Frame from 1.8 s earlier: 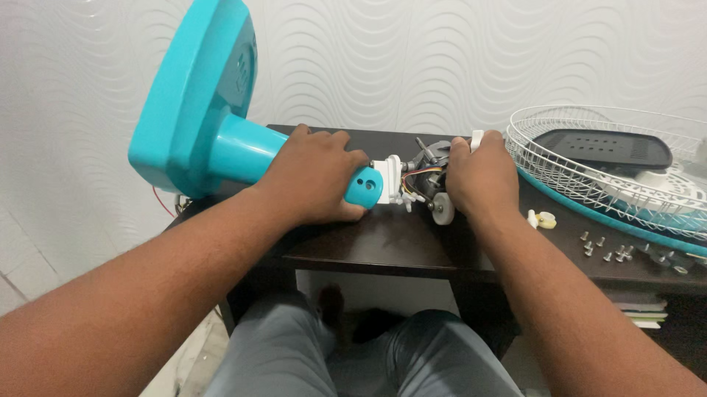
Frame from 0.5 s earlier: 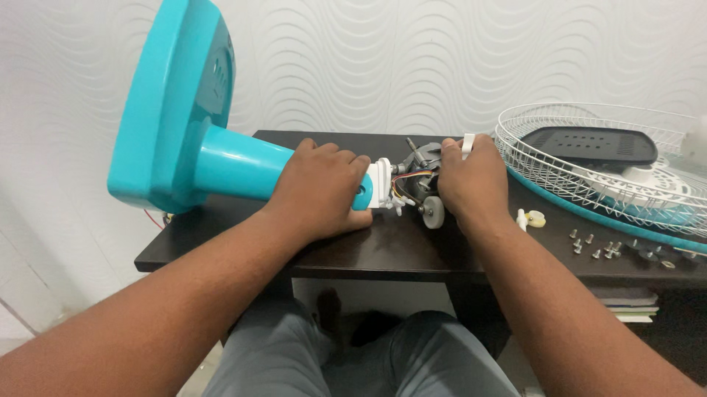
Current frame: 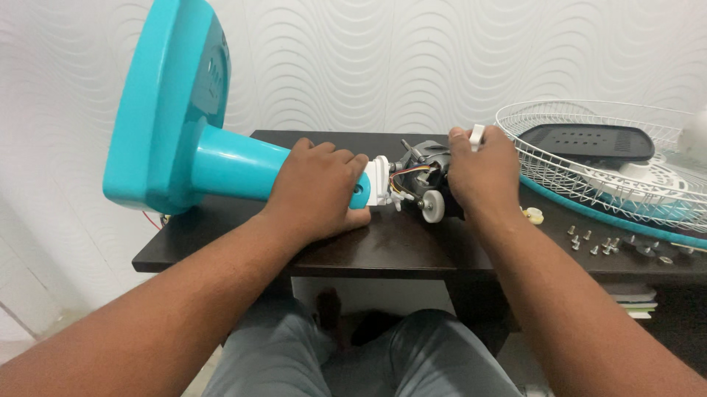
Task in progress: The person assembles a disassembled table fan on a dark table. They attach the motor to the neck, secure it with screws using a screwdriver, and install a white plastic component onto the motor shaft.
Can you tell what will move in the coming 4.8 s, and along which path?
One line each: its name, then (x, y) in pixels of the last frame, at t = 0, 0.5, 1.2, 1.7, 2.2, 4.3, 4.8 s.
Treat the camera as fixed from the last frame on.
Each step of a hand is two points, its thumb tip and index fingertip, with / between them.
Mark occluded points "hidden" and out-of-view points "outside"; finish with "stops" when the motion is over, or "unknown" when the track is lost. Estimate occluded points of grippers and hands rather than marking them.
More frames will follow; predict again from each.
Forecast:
white plastic piece: (476, 136) (512, 154) (506, 181) (501, 201) stops
long metal bolt: (687, 247) (687, 247) (687, 247) (687, 247) (687, 247) hidden (421, 195)
right hand: (456, 130)/(464, 143) (499, 159)/(501, 149) (486, 191)/(509, 198) (660, 195)/(663, 201) outside unknown

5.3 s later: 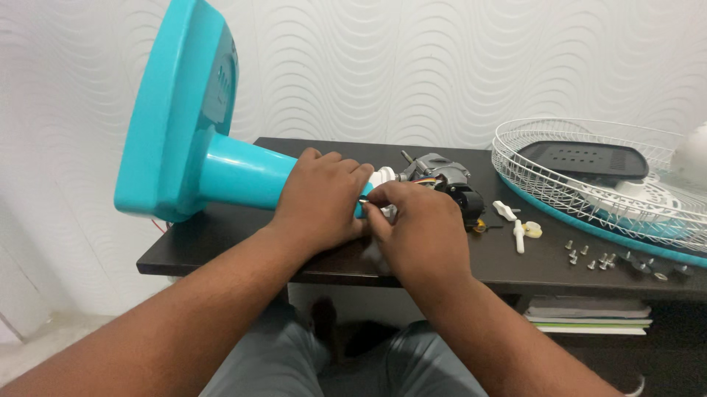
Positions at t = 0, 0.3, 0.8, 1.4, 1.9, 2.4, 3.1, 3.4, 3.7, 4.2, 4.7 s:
teal fan stand: (203, 161) (204, 162) (203, 162) (198, 161) (200, 161) (200, 163) (200, 161) (198, 158) (203, 158) (201, 157) (183, 162)
fan motor: (447, 183) (447, 183) (447, 183) (447, 183) (447, 183) (447, 183) (427, 193) stops
left hand: (363, 217)/(365, 177) (360, 216)/(366, 178) (357, 207)/(365, 177) (363, 218)/(362, 177) (361, 212)/(364, 175) (363, 223)/(363, 175) (365, 229)/(360, 178) (359, 239)/(360, 192) (324, 229)/(359, 207) (325, 211)/(354, 195) (318, 214)/(354, 173)
right hand: (367, 211)/(373, 200) (364, 204)/(370, 198) (359, 203)/(367, 197) (366, 208)/(371, 199) (366, 218)/(363, 205) (365, 227)/(360, 203) (402, 215)/(422, 168) (405, 218)/(422, 171) (403, 219)/(424, 173) (411, 228)/(426, 170) (418, 214)/(433, 167)

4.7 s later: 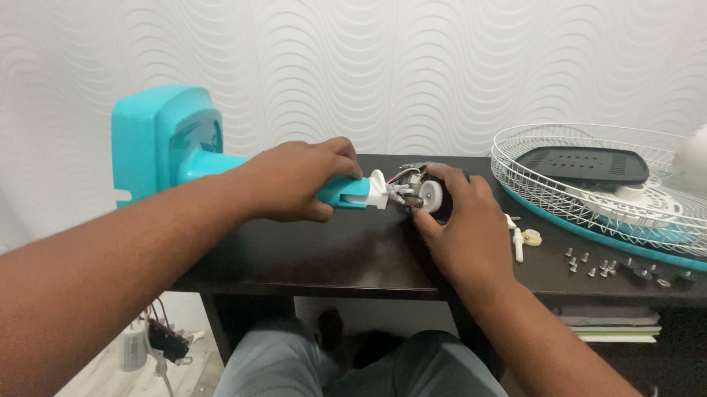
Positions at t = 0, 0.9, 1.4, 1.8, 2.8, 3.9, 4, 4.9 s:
teal fan stand: (190, 168) (181, 168) (179, 208) (186, 218) (214, 225) (220, 217) (219, 217) (208, 225)
fan motor: (425, 192) (414, 157) (385, 159) (378, 160) (369, 161) (370, 155) stops
left hand: (321, 216)/(356, 175) (305, 174)/(316, 162) (301, 189)/(309, 186) (307, 201)/(310, 196) (305, 222)/(299, 202) (308, 211)/(302, 208) (308, 213)/(301, 211) (307, 214)/(301, 218)
right hand: (420, 214)/(435, 168) (397, 167)/(405, 120) (373, 168)/(370, 123) (370, 178)/(351, 116) (367, 187)/(367, 110) (668, 281)/(690, 274) (666, 282)/(682, 276) (425, 243)/(426, 228)

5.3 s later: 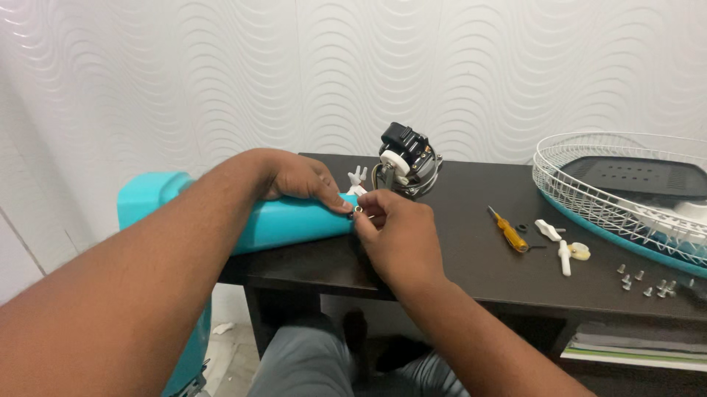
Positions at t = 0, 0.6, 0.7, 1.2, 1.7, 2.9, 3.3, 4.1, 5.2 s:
right hand: (357, 214)/(361, 203) (350, 225)/(357, 219) stops

